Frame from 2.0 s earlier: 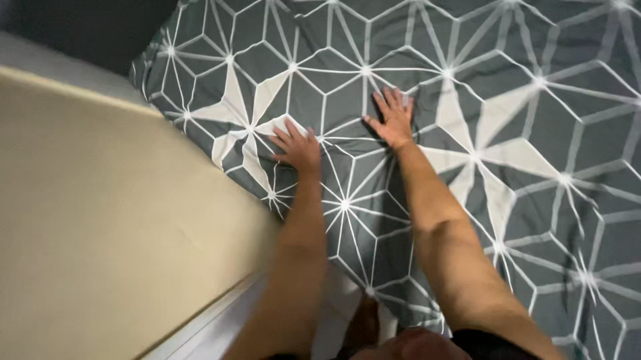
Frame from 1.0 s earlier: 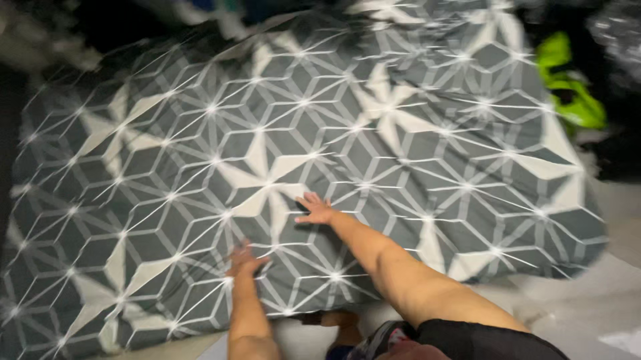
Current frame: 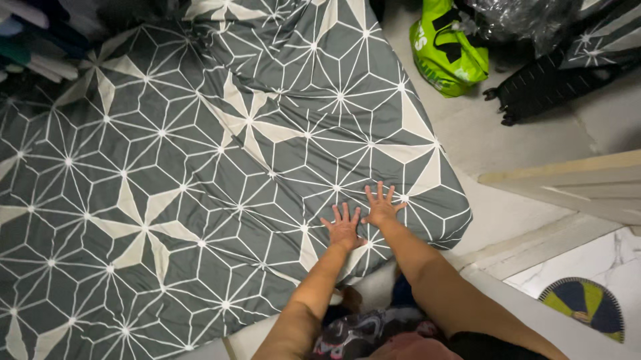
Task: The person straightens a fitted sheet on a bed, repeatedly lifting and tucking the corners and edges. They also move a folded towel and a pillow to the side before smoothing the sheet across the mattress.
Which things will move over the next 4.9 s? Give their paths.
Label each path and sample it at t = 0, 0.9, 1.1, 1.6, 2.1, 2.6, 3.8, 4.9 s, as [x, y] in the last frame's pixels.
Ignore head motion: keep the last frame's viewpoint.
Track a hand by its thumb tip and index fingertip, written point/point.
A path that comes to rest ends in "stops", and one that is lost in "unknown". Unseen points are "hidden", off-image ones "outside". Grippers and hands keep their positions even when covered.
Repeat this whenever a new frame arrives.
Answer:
grey star-patterned fitted sheet on mattress: [200, 185] [229, 180] [220, 186] [198, 178] [237, 157] [252, 163] [243, 155] [245, 140]
left hand: [368, 240]/[359, 205] [437, 171]/[412, 157] [441, 179]/[415, 158] [368, 120]/[348, 115] [353, 90]/[327, 98] [390, 68]/[360, 69] [285, 75]/[268, 90] [281, 66]/[262, 81]
right hand: [360, 225]/[364, 183] [392, 155]/[378, 133] [398, 158]/[376, 133] [358, 105]/[348, 100] [324, 61]/[304, 45] [338, 50]/[321, 35] outside outside

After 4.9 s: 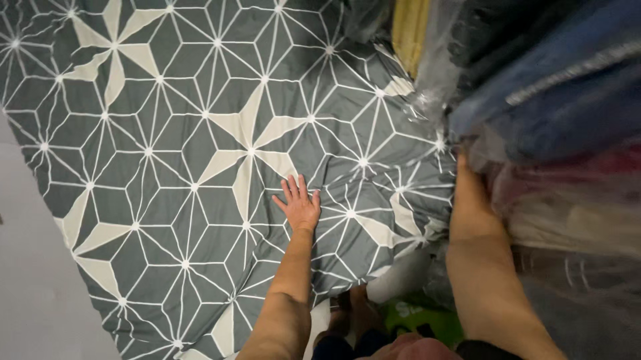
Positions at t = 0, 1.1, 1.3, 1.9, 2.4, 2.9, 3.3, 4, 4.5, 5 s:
grey star-patterned fitted sheet on mattress: [220, 155] [248, 157] [244, 158] [228, 151] [228, 152] [249, 127] [252, 134] [231, 181] [242, 182] [251, 197]
left hand: [320, 182]/[298, 162] [420, 252]/[426, 244] [425, 285]/[431, 280] [424, 233]/[426, 219] [436, 187]/[442, 181] [423, 38]/[422, 37] [437, 67]/[432, 55] [365, 283]/[368, 258] [360, 288]/[359, 282] [190, 356]/outside
right hand: [473, 125]/[486, 123] [475, 247]/[481, 245] [470, 273]/[478, 271] [432, 164]/[444, 146] [474, 177]/[488, 170] [485, 184]/[497, 181] [501, 181]/[510, 182] [406, 237]/[403, 241] [400, 242]/[406, 244] [301, 297]/[304, 295]

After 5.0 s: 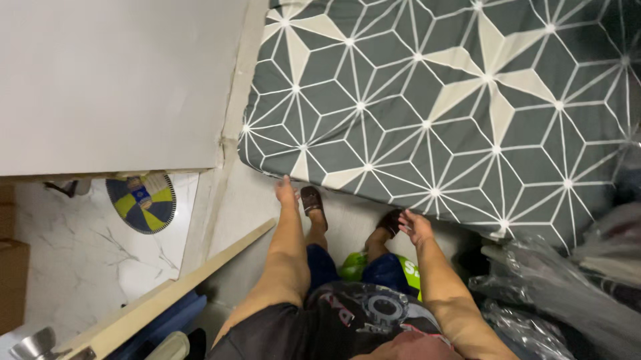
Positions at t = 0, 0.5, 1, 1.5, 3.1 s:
grey star-patterned fitted sheet on mattress: [441, 100] [407, 106] [391, 105] [428, 73] [437, 106]
left hand: [290, 165]/[280, 167] [269, 168]/[251, 158] [259, 182]/[257, 185] [242, 143]/[243, 149] [284, 175]/[304, 168]
right hand: [401, 197]/[398, 199] [371, 187]/[364, 195] [366, 194]/[363, 201] [376, 186]/[376, 188] [396, 201]/[384, 197]

